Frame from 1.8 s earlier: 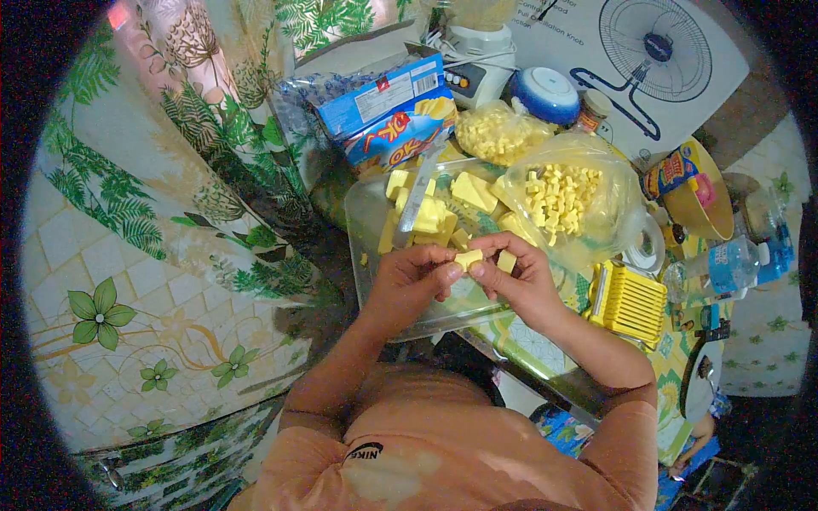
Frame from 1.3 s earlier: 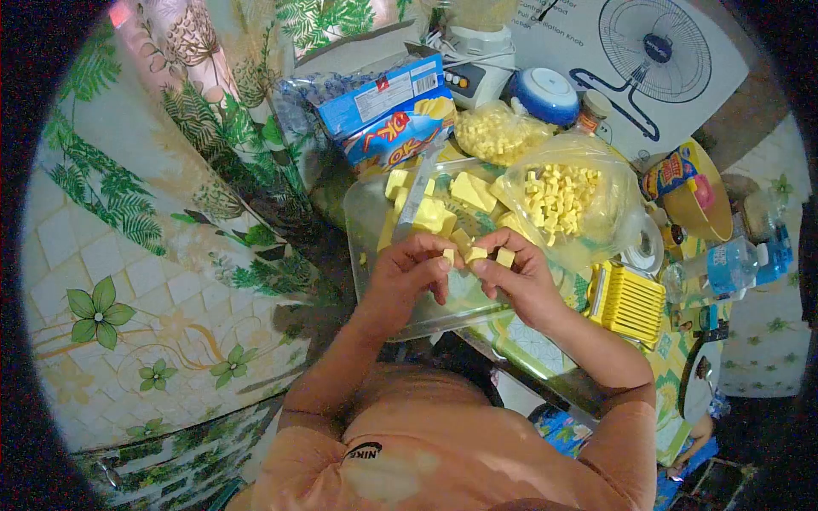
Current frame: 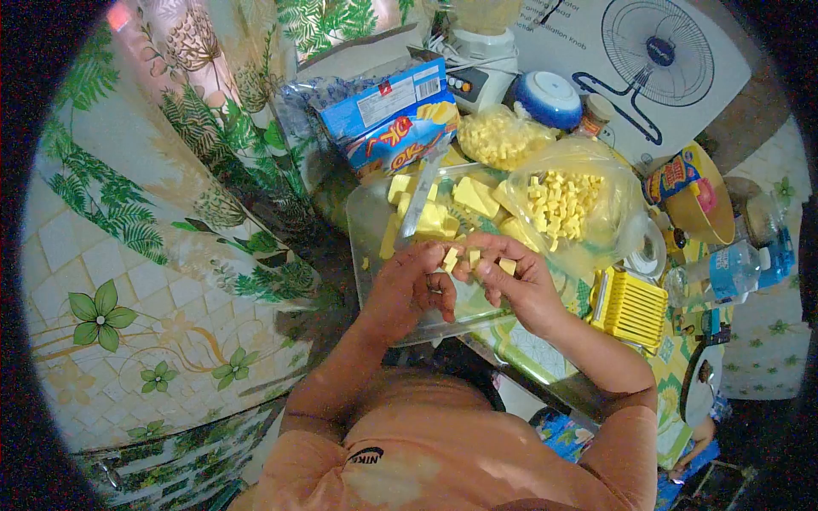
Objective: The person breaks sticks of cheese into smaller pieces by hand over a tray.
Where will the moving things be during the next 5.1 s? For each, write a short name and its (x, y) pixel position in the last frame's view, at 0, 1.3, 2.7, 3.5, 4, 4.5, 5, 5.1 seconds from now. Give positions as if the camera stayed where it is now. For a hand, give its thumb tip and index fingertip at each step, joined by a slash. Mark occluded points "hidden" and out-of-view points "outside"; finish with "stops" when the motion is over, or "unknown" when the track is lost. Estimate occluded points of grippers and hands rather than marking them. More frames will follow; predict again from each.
short yellow cheese stick: (470, 259) (456, 293) (480, 268) (475, 269) (474, 263) (469, 263) stops
left hand: (437, 248)/(459, 253) (567, 199)/(582, 183) (441, 255)/(448, 249) (458, 270)/(460, 263) (452, 261)/(457, 255) (452, 263)/(461, 261) (457, 270)/(459, 263) (460, 274)/(460, 261)
right hand: (480, 265)/(471, 258) (454, 316)/(449, 286) (479, 278)/(475, 252) (474, 280)/(473, 261) (479, 273)/(474, 253) (478, 273)/(474, 256) (475, 277)/(474, 256) (475, 279)/(474, 256)

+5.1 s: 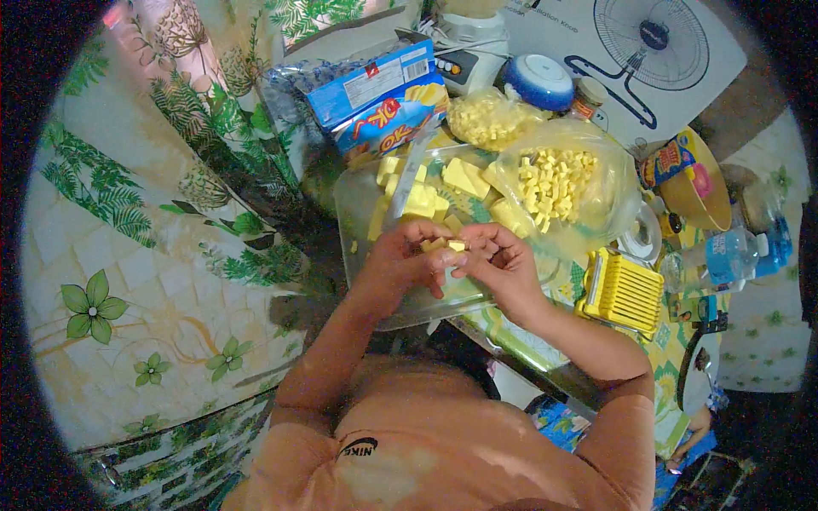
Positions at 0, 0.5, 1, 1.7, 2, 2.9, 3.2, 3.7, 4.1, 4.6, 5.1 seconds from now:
rectangular yellow cheese slab: (510, 215) (510, 215) (510, 215) (510, 215) (510, 215) (510, 215) (509, 214) (456, 231) (467, 218) hidden hidden
left hand: (448, 253)/(449, 241) (446, 247)/(448, 241) (437, 242)/(444, 239) (441, 250)/(447, 241) (438, 238)/(440, 232) (548, 179)/(572, 166) (495, 203)/(519, 177) (423, 245)/(417, 208) (431, 238)/(431, 207) (517, 218)/(519, 194) (511, 196)/(512, 158)
right hand: (463, 259)/(462, 235) (464, 255)/(462, 236) (465, 254)/(462, 235) (460, 258)/(459, 242) (461, 258)/(462, 232) (449, 288)/(445, 279) (471, 256)/(472, 223) (466, 247)/(471, 208) (474, 236)/(484, 195) (463, 248)/(473, 209) (469, 245)/(483, 201)

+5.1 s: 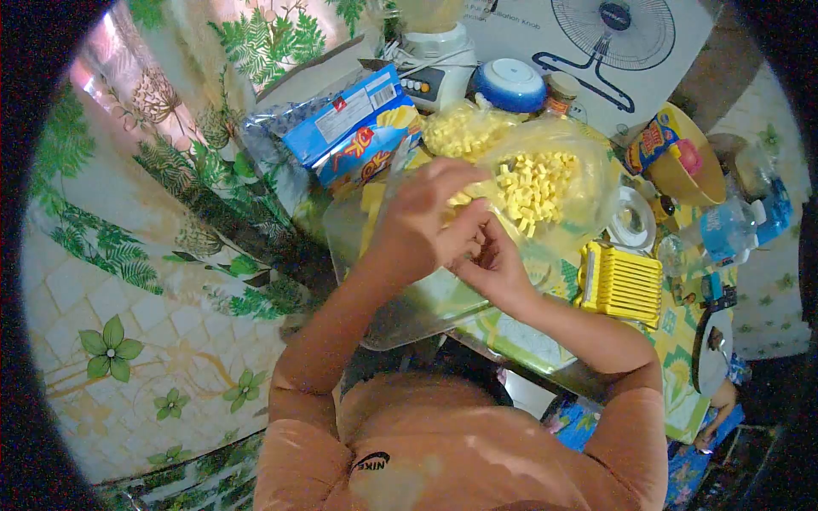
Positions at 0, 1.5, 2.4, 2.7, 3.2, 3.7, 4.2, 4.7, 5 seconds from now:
rectangular yellow cheese slab: hidden (436, 268) (441, 272) (434, 264) (439, 266) (442, 267) (445, 266) (452, 262) (451, 269)
left hand: (479, 209)/(476, 171) (426, 269)/(425, 255) (412, 263)/(423, 250) (398, 264)/(402, 240) (420, 276)/(406, 237) (413, 276)/(409, 269) (407, 274)/(411, 270) (397, 265)/(410, 256) (423, 278)/(421, 268)
right hand: (450, 260)/(459, 216) (444, 273)/(438, 234) (447, 263)/(442, 238) (448, 269)/(442, 248) (444, 273)/(442, 255) (445, 273)/(442, 255) (447, 270)/(441, 253) (451, 268)/(447, 248) (451, 277)/(443, 261)

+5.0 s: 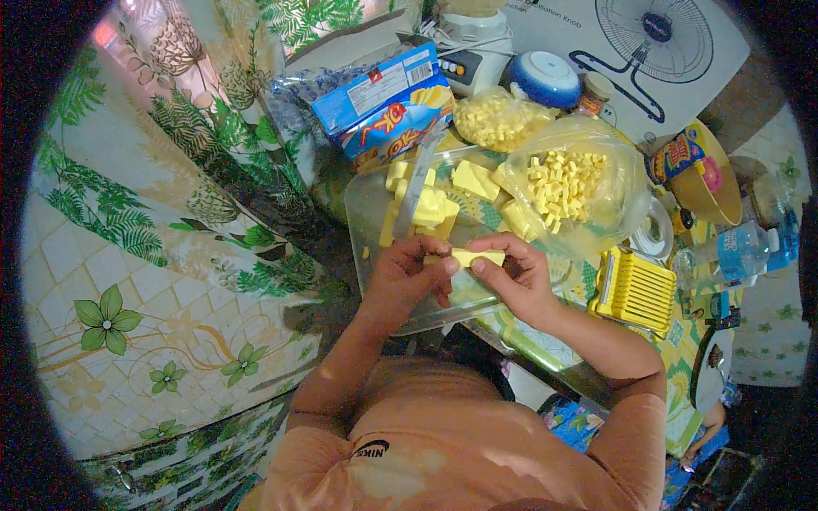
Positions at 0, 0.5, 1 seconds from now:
right hand: (478, 267)/(472, 249) (476, 264)/(470, 248) (478, 256)/(477, 230)

